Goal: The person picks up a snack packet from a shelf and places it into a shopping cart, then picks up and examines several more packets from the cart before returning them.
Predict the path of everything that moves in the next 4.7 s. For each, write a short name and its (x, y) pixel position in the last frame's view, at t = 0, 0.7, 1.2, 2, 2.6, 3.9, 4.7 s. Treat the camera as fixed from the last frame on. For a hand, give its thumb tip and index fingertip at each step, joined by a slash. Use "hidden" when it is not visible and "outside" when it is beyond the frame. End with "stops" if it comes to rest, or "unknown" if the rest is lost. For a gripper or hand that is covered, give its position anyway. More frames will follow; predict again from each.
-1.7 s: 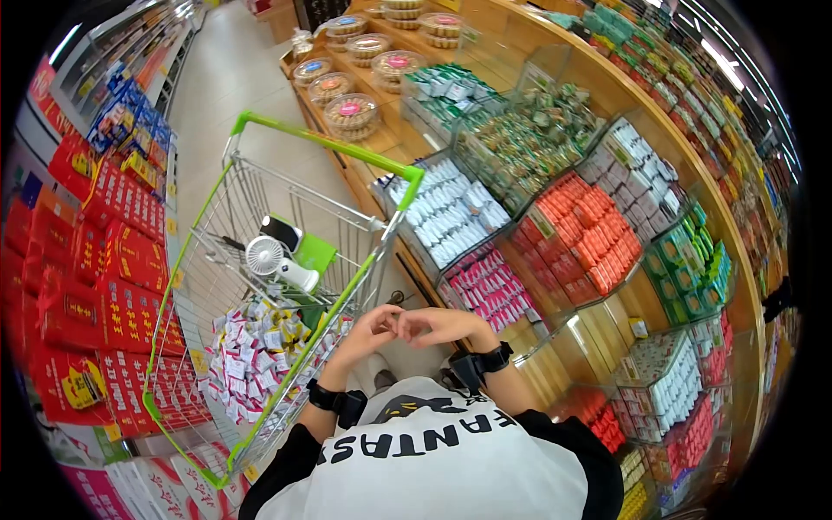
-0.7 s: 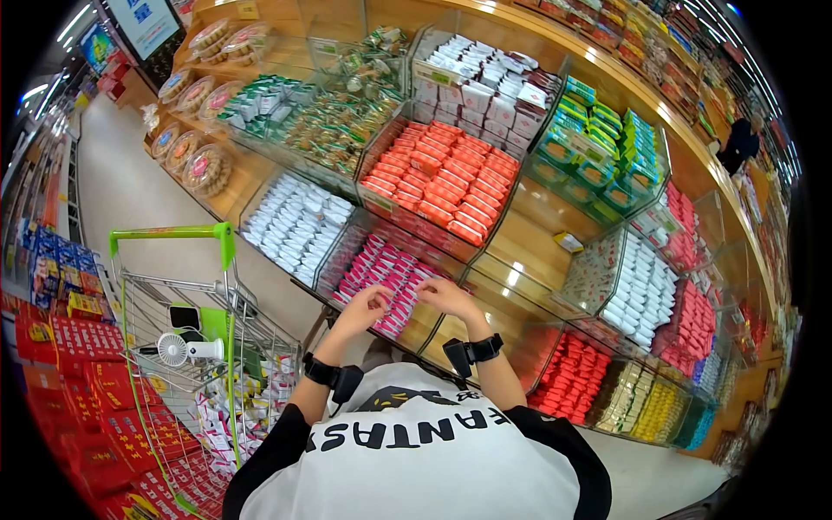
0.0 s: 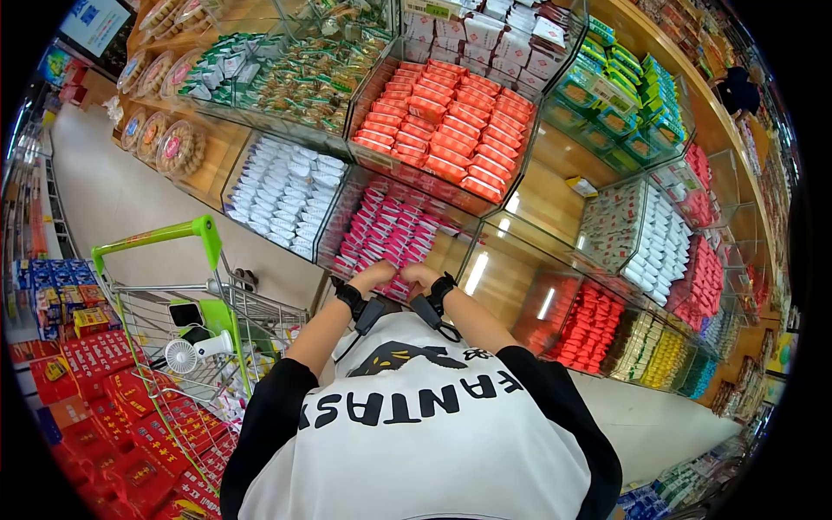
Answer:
left hand: (397, 267)/(398, 274) (391, 270)/(394, 266) (376, 270)/(380, 264) (369, 277)/(373, 269) (369, 276)/(373, 268) (377, 273)/(373, 227) (392, 268)/(391, 249)
right hand: (396, 273)/(399, 279) (402, 293)/(403, 296) (413, 299)/(415, 294) (401, 294)/(403, 289) (410, 298)/(412, 291) (400, 251)/(415, 262) (402, 244)/(406, 244)

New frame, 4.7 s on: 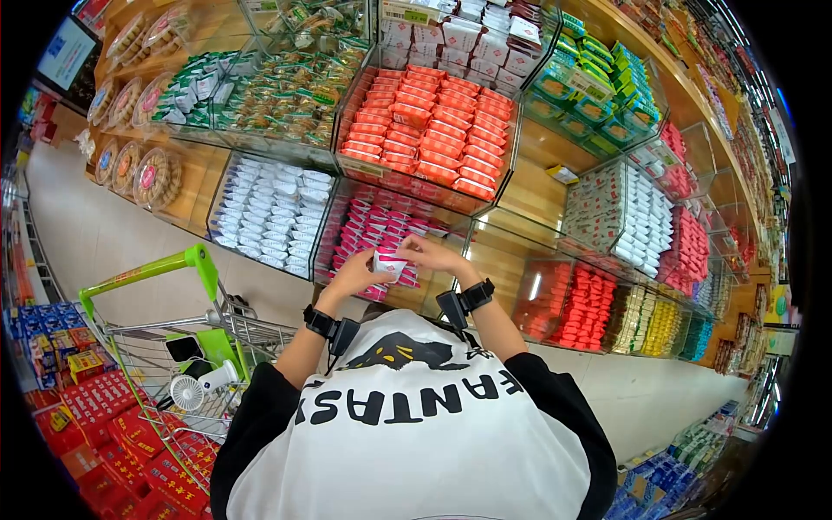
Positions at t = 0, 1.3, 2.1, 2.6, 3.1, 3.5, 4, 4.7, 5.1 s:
small stack of pink-and-white snack packets: (387, 264) (402, 311) (390, 345) (331, 398) (281, 450) (271, 477) (258, 489) (269, 482) (258, 494)
left hand: (392, 276)/(388, 257) (396, 313)/(391, 302) (379, 337)/(380, 332) (319, 393)/(321, 388) (271, 448)/(269, 440) (262, 477)/(258, 470) (261, 497)/(256, 492) (277, 488)/(276, 481) (269, 502)/(265, 497)
right hand: (400, 251)/(402, 251) (411, 313)/(400, 296) (393, 342)/(381, 334) (335, 397)/(324, 386) (284, 452)/(274, 436) (270, 478)/(262, 467) (252, 487)/(248, 480) (257, 483)/(255, 477) (247, 492)/(234, 482)

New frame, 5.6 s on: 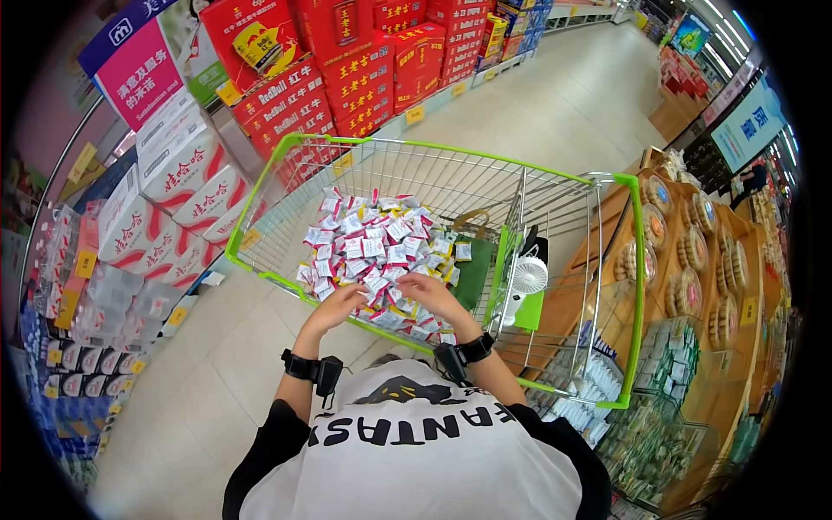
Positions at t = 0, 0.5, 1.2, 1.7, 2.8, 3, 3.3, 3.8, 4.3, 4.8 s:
left hand: (363, 292)/(369, 287) (380, 289)/(387, 285) (446, 313)/(458, 309) (466, 338)/(478, 334) (499, 467)/(512, 467) (496, 489)/(510, 489) (495, 518)/(509, 519) outside outside (507, 473)/(502, 471)
right hand: (403, 286)/(399, 276) (418, 293)/(413, 290) (453, 329)/(456, 311) (466, 349)/(474, 335) (495, 476)/(509, 467) (494, 496)/(507, 488) outside/(506, 516) outside (516, 519)/(520, 513) (502, 475)/(497, 471)

